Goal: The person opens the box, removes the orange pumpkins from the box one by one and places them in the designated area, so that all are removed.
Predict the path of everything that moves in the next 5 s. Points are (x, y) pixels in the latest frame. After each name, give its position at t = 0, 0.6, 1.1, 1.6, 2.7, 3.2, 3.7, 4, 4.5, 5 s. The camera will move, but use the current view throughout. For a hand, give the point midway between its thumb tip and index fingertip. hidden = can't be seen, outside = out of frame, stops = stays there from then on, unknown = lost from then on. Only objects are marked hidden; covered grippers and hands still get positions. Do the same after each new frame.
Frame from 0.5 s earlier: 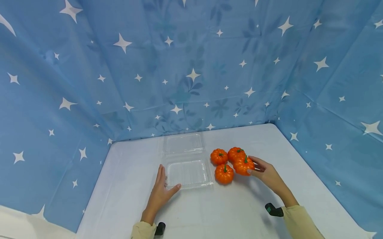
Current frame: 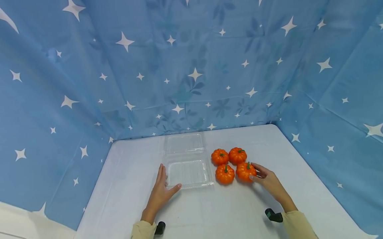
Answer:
right hand: (253, 171) (251, 172) (252, 170) (256, 161) (213, 136) (210, 137) (213, 135) (215, 135) (215, 143) (212, 155)

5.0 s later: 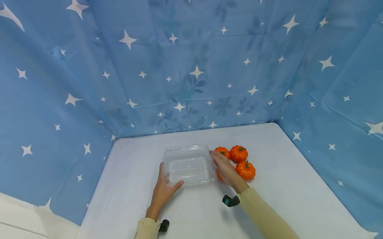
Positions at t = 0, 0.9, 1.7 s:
left hand: (175, 172) (174, 177) (166, 178)
right hand: (214, 153) (218, 170) (217, 172)

